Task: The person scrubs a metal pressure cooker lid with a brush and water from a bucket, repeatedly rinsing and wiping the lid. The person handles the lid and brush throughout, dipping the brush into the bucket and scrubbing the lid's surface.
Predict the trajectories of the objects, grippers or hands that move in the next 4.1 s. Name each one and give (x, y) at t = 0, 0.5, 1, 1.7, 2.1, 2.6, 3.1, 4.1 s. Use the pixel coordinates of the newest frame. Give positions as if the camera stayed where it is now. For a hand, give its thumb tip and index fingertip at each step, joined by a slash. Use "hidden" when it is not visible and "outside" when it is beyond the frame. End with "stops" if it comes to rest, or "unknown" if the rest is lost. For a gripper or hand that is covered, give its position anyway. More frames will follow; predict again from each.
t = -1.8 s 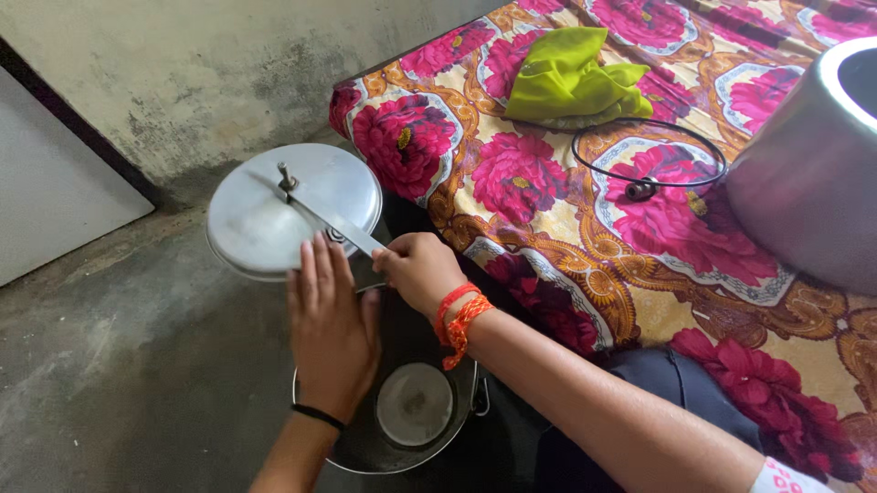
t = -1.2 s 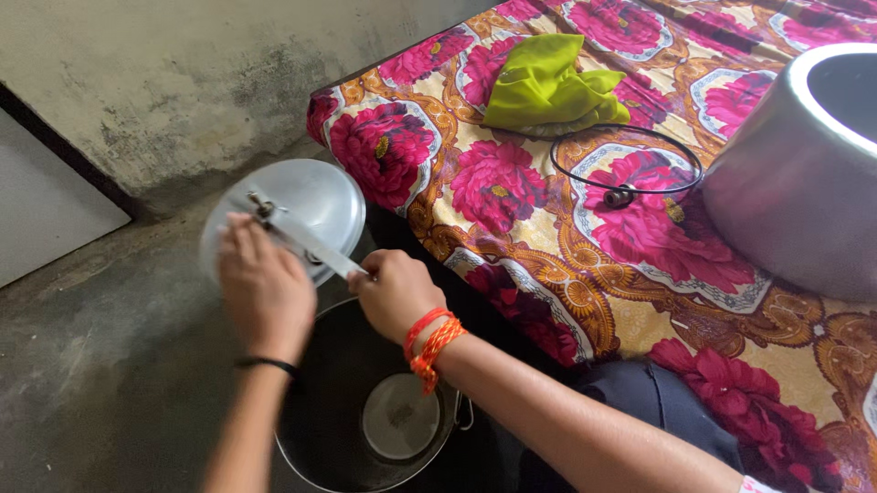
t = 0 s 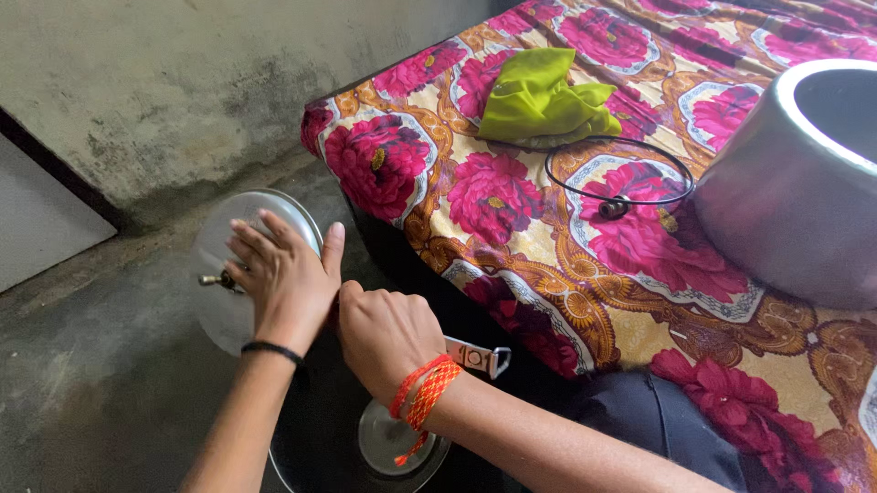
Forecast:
metal pressure cooker lid: (254, 274) (201, 309) (191, 319) (256, 255) (172, 275) (245, 211) (185, 256) (180, 244)
left hand: (332, 225)/(253, 211) (244, 194)/(186, 184) (157, 231)/(154, 261) (275, 273)/(257, 227) (229, 251)/(227, 185) (240, 304)/(241, 281) (241, 283)/(254, 224) (171, 232)/(155, 189)
right hand: (345, 317)/(358, 314) (275, 338)/(320, 334) (282, 325)/(313, 327) (318, 309)/(320, 318) (273, 375)/(253, 380) (307, 316)/(286, 314) (276, 367)/(264, 376) (278, 358)/(282, 365)

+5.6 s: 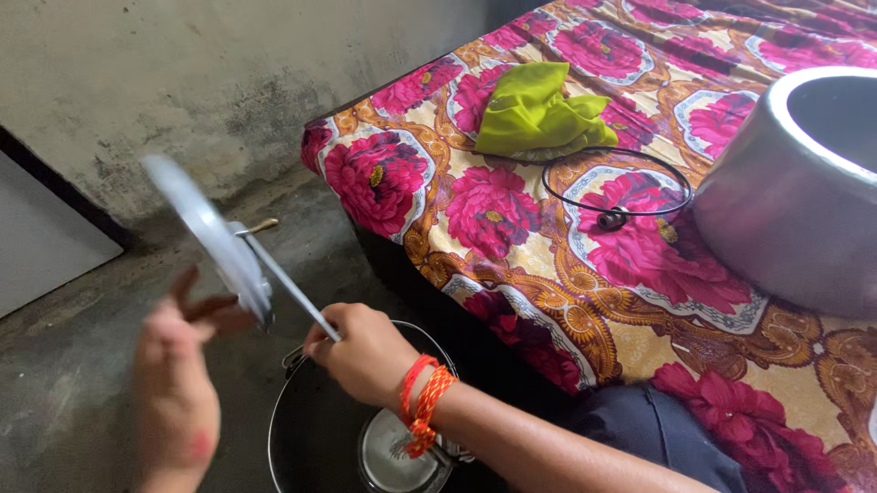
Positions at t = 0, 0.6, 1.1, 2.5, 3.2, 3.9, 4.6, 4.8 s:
metal pressure cooker lid: (212, 238) (170, 295) (310, 238) (347, 253) (354, 348) (329, 343) (364, 312) (365, 301)
left hand: (163, 334)/(186, 270) (87, 252)/(37, 203) (210, 318)/(230, 306) (344, 361)/(350, 361) (300, 330)/(316, 335) (382, 277)/(378, 282) (338, 339)/(337, 369) (343, 313)/(359, 332)
right hand: (310, 346)/(312, 351) (289, 395)/(293, 403) (359, 313)/(343, 328) (372, 305)/(347, 315) (374, 429)/(371, 436) (353, 442)/(358, 453) (370, 402)/(373, 408) (371, 395)/(372, 402)

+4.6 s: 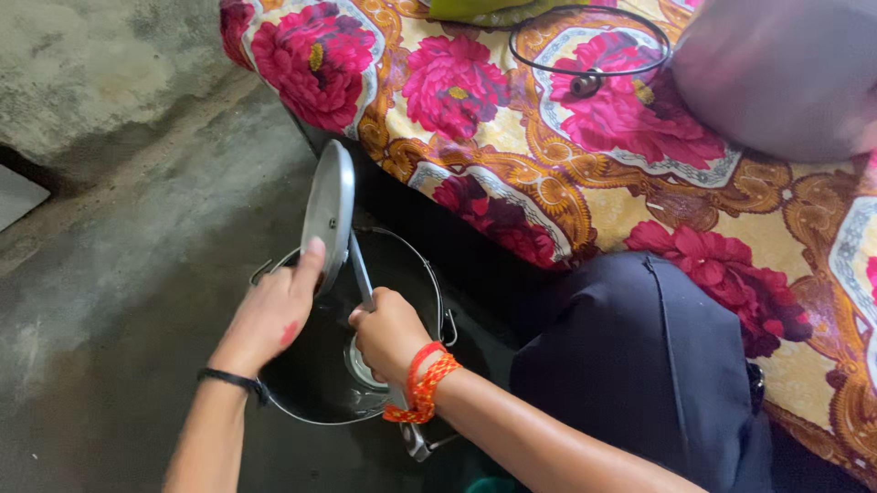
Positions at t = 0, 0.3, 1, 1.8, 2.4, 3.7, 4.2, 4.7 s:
metal pressure cooker lid: (329, 216) (329, 204) (270, 240) (285, 287) (282, 294) (264, 278) (263, 257) (273, 242)
steel bucket: (343, 329) (343, 329) (343, 329) (343, 329) (343, 329) (351, 321) (296, 291) (297, 278)
left hand: (303, 250)/(309, 284) (301, 213)/(326, 238) (302, 202)/(305, 176) (292, 274)/(272, 230) (283, 292)/(255, 263) (266, 363)/(259, 367) (230, 352)/(222, 354) (245, 346)/(235, 347)
right hand: (349, 313)/(354, 319) (350, 305)/(352, 312) (331, 340)/(339, 346) (392, 359)/(390, 370) (371, 330)/(374, 339) (366, 290)/(370, 299) (354, 277)/(359, 286) (349, 258)/(358, 263)

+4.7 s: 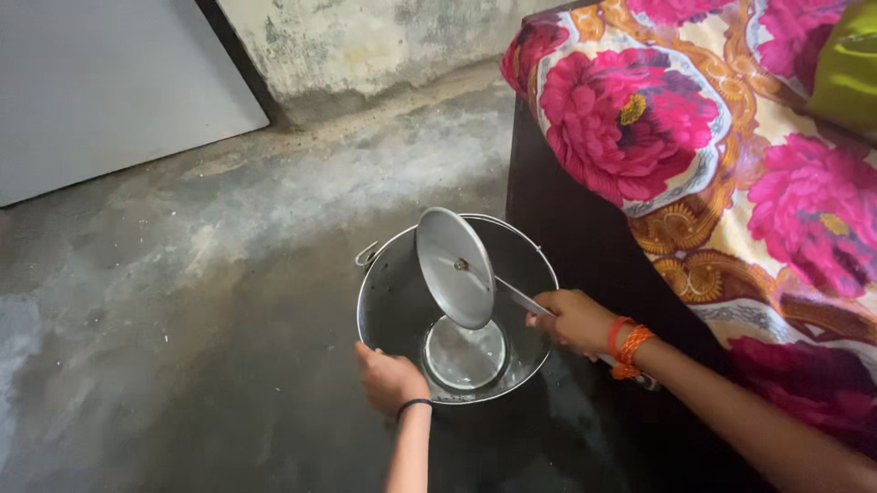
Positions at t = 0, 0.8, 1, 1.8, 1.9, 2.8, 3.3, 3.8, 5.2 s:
metal pressure cooker lid: (455, 267) (444, 227) (442, 221) (491, 204) (500, 202) (484, 208) (470, 205) (502, 179) (405, 185)
steel bucket: (456, 310) (440, 261) (437, 254) (430, 254) stops
left hand: (379, 356)/(369, 351) (378, 309)/(367, 304) (373, 293)/(363, 290) (420, 278)/(421, 281) (417, 285)/(417, 289) (407, 214)/(408, 216) (510, 199)/(518, 181) (511, 211)/(515, 205) (370, 232)/(363, 226)
right hand: (530, 320)/(533, 327) (511, 272)/(513, 281) (503, 271)/(505, 280) (542, 282)/(537, 291) (545, 280)/(543, 288) (522, 284)/(520, 299) (509, 300)/(501, 313) (549, 275)/(529, 281) (461, 234)/(441, 209)

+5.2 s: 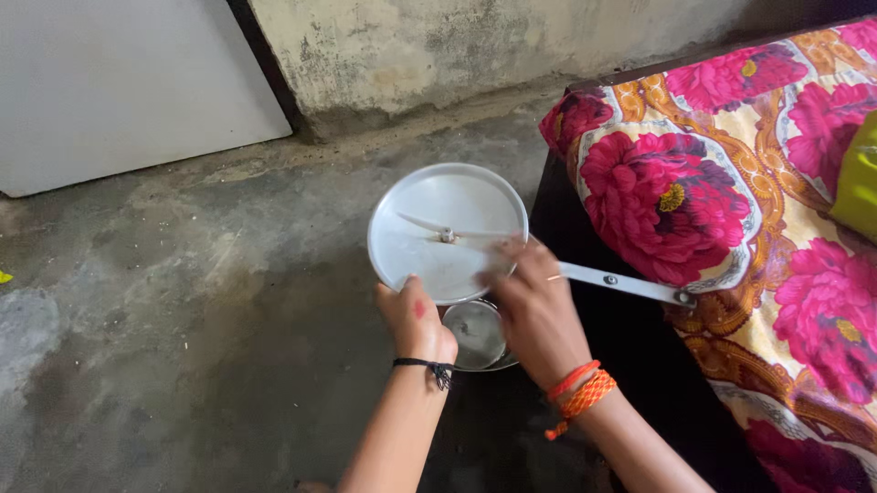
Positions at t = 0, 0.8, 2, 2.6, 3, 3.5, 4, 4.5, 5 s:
metal pressure cooker lid: (448, 233) (426, 257) (508, 271) (492, 303) (484, 298) (527, 277) (478, 312) (447, 341) (452, 350)
left hand: (414, 276)/(405, 268) (434, 304)/(428, 288) (431, 270)/(430, 295) (538, 296)/(519, 249) (509, 281)/(471, 233) (458, 268)/(447, 252) (417, 262)/(407, 262) (428, 264)/(419, 258) (485, 276)/(466, 216)
right hand: (510, 293)/(494, 271) (462, 281)/(484, 234) (549, 281)/(551, 264) (541, 288)/(536, 275) (538, 286)/(531, 278) (574, 279)/(573, 267) (528, 296)/(522, 280) (487, 321)/(481, 303) (491, 323)/(489, 300)

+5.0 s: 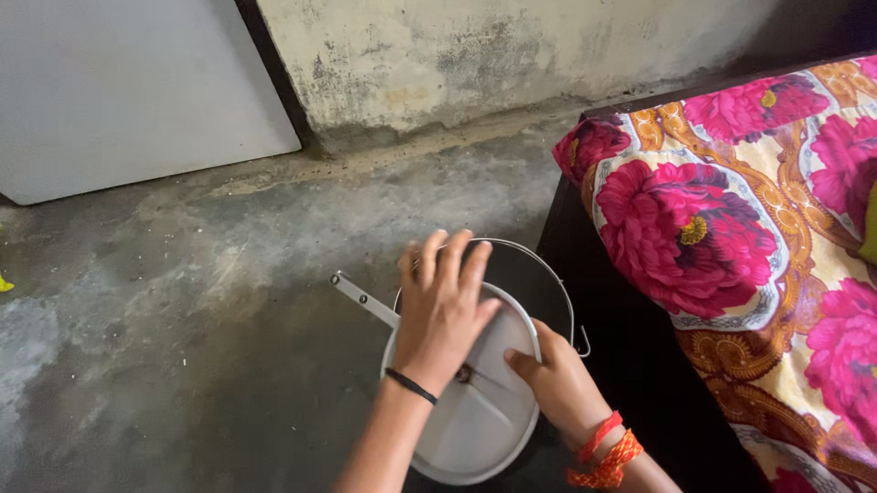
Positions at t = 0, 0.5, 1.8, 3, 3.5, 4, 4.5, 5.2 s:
metal pressure cooker lid: (463, 381) (479, 341) (499, 324) (489, 319) (533, 283) (564, 275) (516, 296) (515, 299)
left hand: (500, 305)/(483, 243) (415, 293)/(396, 243) (528, 360)/(519, 323) (494, 318)/(491, 308) (567, 364)/(547, 352) (546, 335)/(528, 323) (558, 333)/(521, 305) (527, 336)/(515, 316)
right hand: (505, 354)/(502, 327) (527, 329)/(526, 315) (555, 331)/(551, 320) (542, 324)/(544, 307) (581, 303)/(581, 293) (614, 297)/(612, 286) (568, 310)/(567, 296) (572, 303)/(567, 295)

